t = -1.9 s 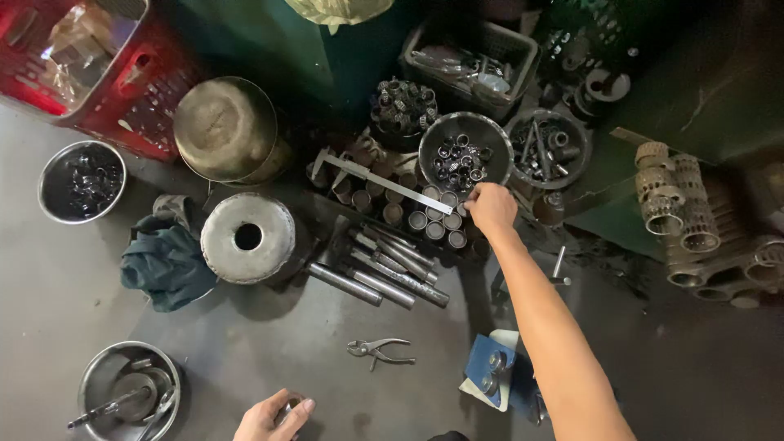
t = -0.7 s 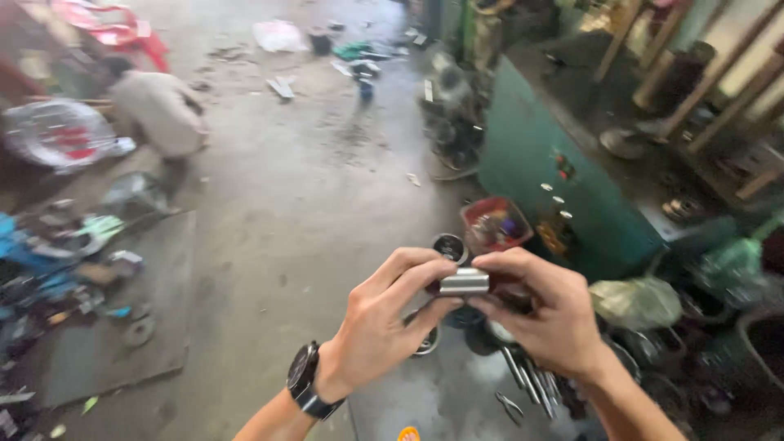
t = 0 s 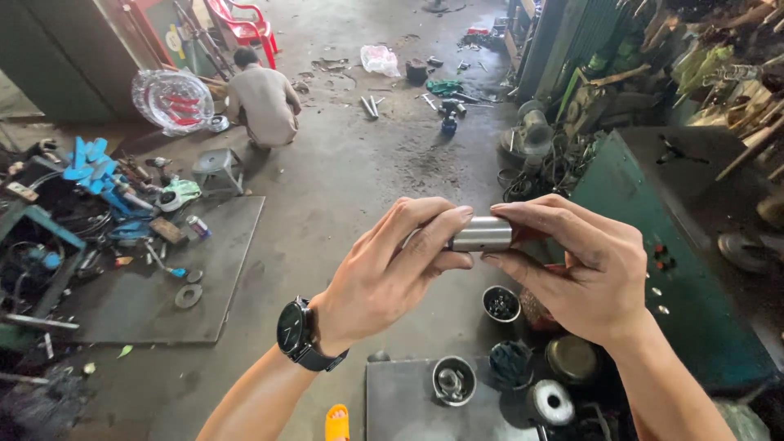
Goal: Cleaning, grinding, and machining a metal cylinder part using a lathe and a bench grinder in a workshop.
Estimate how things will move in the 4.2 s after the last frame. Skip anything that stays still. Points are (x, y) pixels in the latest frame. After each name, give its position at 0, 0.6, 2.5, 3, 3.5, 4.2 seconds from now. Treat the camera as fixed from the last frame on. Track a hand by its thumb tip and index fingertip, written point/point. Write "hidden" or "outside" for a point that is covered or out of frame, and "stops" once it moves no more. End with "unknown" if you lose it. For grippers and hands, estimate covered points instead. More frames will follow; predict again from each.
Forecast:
small shiny metal cylinder: (478, 234) (386, 178) hidden hidden hidden outside
left hand: (464, 263)/(465, 208) (379, 173)/(386, 171) unknown
right hand: (491, 254)/(503, 204) (383, 191)/(387, 184) outside outside outside outside

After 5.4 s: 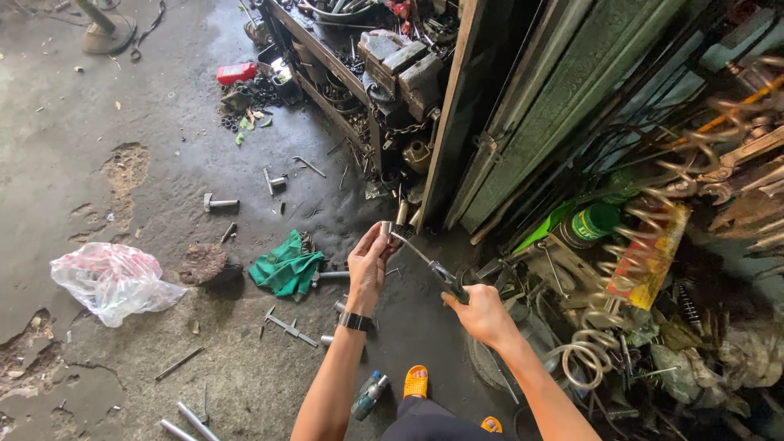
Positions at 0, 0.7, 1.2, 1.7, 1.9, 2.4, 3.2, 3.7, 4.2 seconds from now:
small shiny metal cylinder: (385, 232) (386, 232) (389, 234) (388, 232) (389, 221) (373, 243) (423, 297) hidden hidden
air blow gun with coiled hose: (447, 279) (444, 281) (449, 278) (451, 278) (449, 266) outside hidden hidden hidden
left hand: (381, 236)/(381, 223) (391, 241)/(382, 225) (394, 242)/(387, 224) (393, 239)/(384, 218) (390, 232)/(385, 213) (376, 245)/(364, 231) (420, 305)/(420, 291) outside outside
right hand: (444, 297)/(453, 304) (444, 302)/(449, 291) (446, 294)/(471, 306) (446, 292)/(468, 302) (444, 283)/(464, 292) outside (523, 186)/(521, 177) unknown

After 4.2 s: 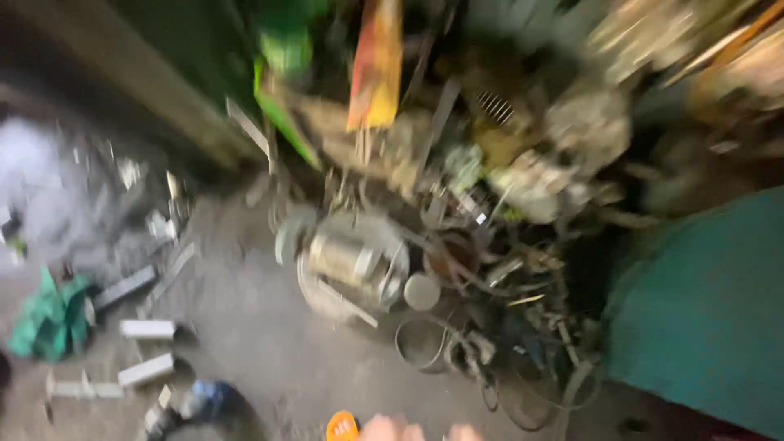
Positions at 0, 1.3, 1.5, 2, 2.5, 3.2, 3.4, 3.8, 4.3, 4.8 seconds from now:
small shiny metal cylinder: hidden (405, 327) (405, 328) (414, 314) (415, 325) (387, 321) (382, 317) (379, 309) stops
left hand: (396, 412)/(391, 411) (332, 265)/(335, 265) (338, 261)/(340, 264) (370, 330)/(362, 340) (388, 362)/(386, 351) (388, 328)/(385, 326) (383, 324)/(379, 322) (380, 317)/(375, 316) stops
right hand: (438, 425)/(445, 421) (394, 328)/(397, 328) (394, 327)/(397, 326) (406, 313)/(409, 314) (407, 323)/(408, 321) (390, 319)/(390, 319) (391, 315)/(387, 316) (388, 310)/(381, 310) stops

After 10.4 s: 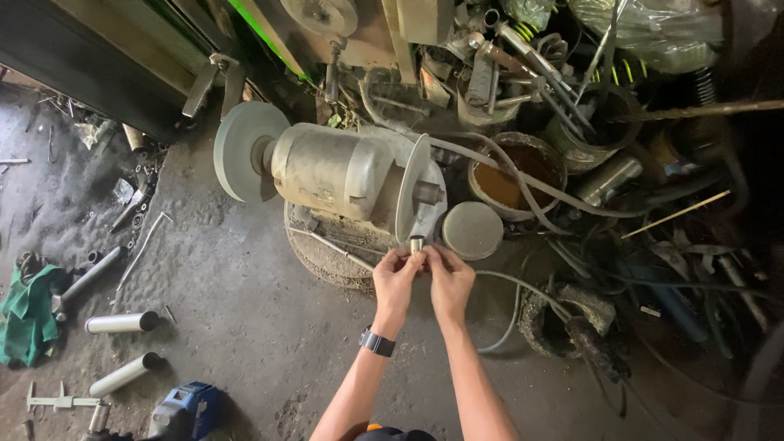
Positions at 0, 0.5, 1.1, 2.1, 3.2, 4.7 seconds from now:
right hand: (430, 249)/(426, 246) (418, 250)/(417, 246) (441, 255)/(435, 264) (419, 249)/(420, 246) (428, 252)/(418, 253) (431, 249)/(424, 248)

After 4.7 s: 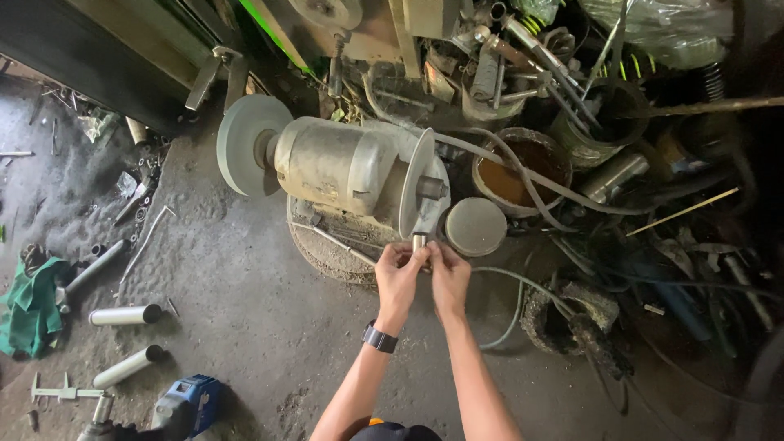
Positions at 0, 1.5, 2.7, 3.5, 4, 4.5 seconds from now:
small shiny metal cylinder: (419, 243) (416, 242) (415, 240) (408, 262) (410, 251) (411, 246)
left hand: (422, 249)/(416, 248) (418, 250)/(419, 248) (408, 248)/(413, 247) (411, 267)/(396, 254) (401, 257)/(401, 253) (402, 254)/(401, 251)
right hand: (433, 245)/(426, 244) (428, 244)/(426, 240) (422, 244)/(419, 242) (411, 271)/(411, 248) (410, 260)/(412, 249) (412, 253)/(412, 242)

